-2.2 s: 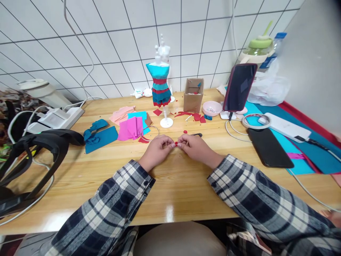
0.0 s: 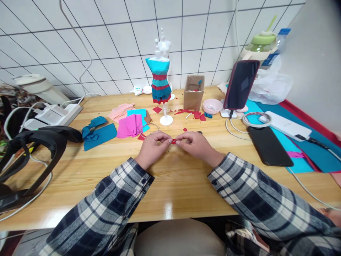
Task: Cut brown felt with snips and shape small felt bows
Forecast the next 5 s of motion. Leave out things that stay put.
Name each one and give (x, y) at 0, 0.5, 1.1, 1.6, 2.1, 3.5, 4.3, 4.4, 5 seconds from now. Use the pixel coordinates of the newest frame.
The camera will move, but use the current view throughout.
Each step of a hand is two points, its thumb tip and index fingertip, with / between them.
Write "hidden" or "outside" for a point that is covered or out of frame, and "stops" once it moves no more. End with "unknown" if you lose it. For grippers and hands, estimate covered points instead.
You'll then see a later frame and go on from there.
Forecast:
left hand: (173, 140)/(172, 143) (173, 140)/(172, 143) (174, 141)/(173, 143) (175, 144)/(175, 144) (177, 143)/(177, 144) (177, 141)/(177, 143) (175, 143)/(174, 144) (175, 143)/(175, 144) (175, 141)/(174, 135)
right hand: (177, 143)/(175, 142) (176, 142)/(177, 143) (177, 141)/(177, 142) (181, 145)/(182, 147) (182, 143)/(184, 147) (179, 143)/(179, 142) stops

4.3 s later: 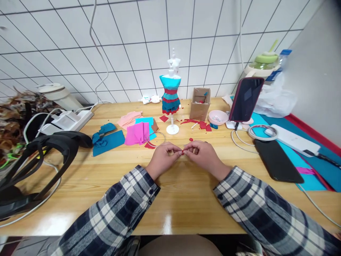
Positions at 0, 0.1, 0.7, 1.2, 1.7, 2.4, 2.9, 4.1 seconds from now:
left hand: (182, 152)/(182, 153) (183, 153)/(182, 153) (183, 151)/(182, 144) (182, 149)/(181, 150) (178, 149)/(179, 146) (183, 155)/(183, 153) (182, 155)/(182, 155) (179, 152)/(180, 153)

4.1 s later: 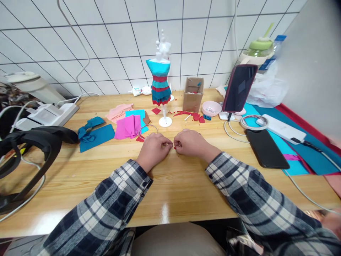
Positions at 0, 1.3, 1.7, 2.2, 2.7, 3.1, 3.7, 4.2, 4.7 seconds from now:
small red felt bow piece: (175, 147) (173, 140) (172, 139) (174, 141) (175, 141) (175, 145) (176, 144) stops
left hand: (171, 145)/(172, 146) (173, 139)/(172, 139) (175, 142)/(173, 142) (174, 144)/(173, 143) (175, 145)/(175, 144) (177, 149)/(175, 148) (176, 147)/(174, 140) (175, 143)/(172, 143) (174, 142)/(172, 144)
right hand: (178, 146)/(177, 148) (174, 141)/(177, 143) (174, 141)/(175, 142) (175, 140)/(176, 142) (176, 140)/(177, 143) (176, 144)/(177, 146) (177, 142)/(179, 145) (177, 140)/(175, 139) (176, 141)/(176, 144)

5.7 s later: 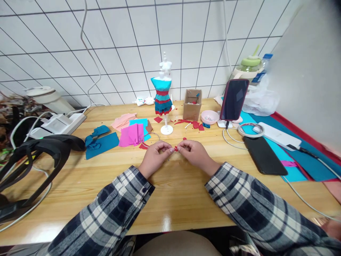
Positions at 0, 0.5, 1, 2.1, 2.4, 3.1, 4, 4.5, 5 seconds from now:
left hand: (175, 149)/(172, 151) (175, 150)/(173, 152) (175, 149)/(173, 151) (175, 151)/(174, 152) (175, 151)/(174, 153) (168, 151)/(170, 150) (174, 150)/(175, 152) (174, 148)/(174, 150) (176, 152)/(175, 150)
right hand: (178, 148)/(177, 151) (179, 151)/(177, 153) (179, 148)/(179, 150) (178, 153)/(178, 152) (180, 153)/(180, 152) (183, 152)/(180, 151) (176, 150)/(177, 143) (177, 151)/(178, 151) (178, 148)/(178, 150)

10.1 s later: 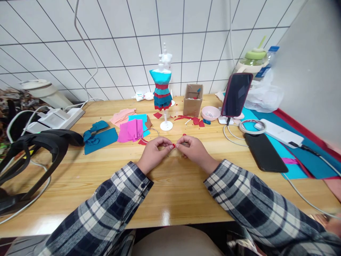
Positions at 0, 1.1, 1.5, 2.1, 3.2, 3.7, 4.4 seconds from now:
left hand: (176, 146)/(173, 147) (174, 147)/(173, 146) (172, 146)/(171, 146) (172, 144)/(172, 146) (176, 148)/(173, 143) (175, 150)/(173, 136) (175, 147)/(173, 147)

